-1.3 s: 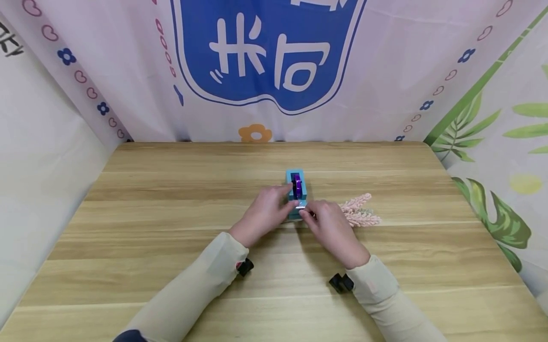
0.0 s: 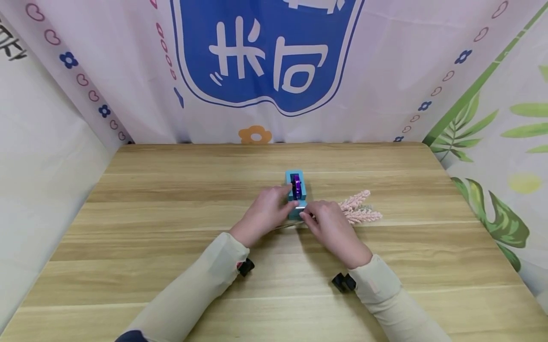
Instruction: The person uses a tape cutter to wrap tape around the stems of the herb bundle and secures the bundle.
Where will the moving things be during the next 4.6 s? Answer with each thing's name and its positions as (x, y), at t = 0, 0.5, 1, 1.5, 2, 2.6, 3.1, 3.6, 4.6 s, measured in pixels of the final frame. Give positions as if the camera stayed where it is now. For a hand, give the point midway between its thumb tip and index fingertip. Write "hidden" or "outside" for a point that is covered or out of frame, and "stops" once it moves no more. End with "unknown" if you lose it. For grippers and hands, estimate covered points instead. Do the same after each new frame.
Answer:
pink herb bundle with thin stems: (351, 211) (353, 213) (353, 216) (354, 217) (353, 215) (353, 214) (354, 215) (355, 217) (354, 222)
left hand: (289, 194) (286, 198) (291, 222) stops

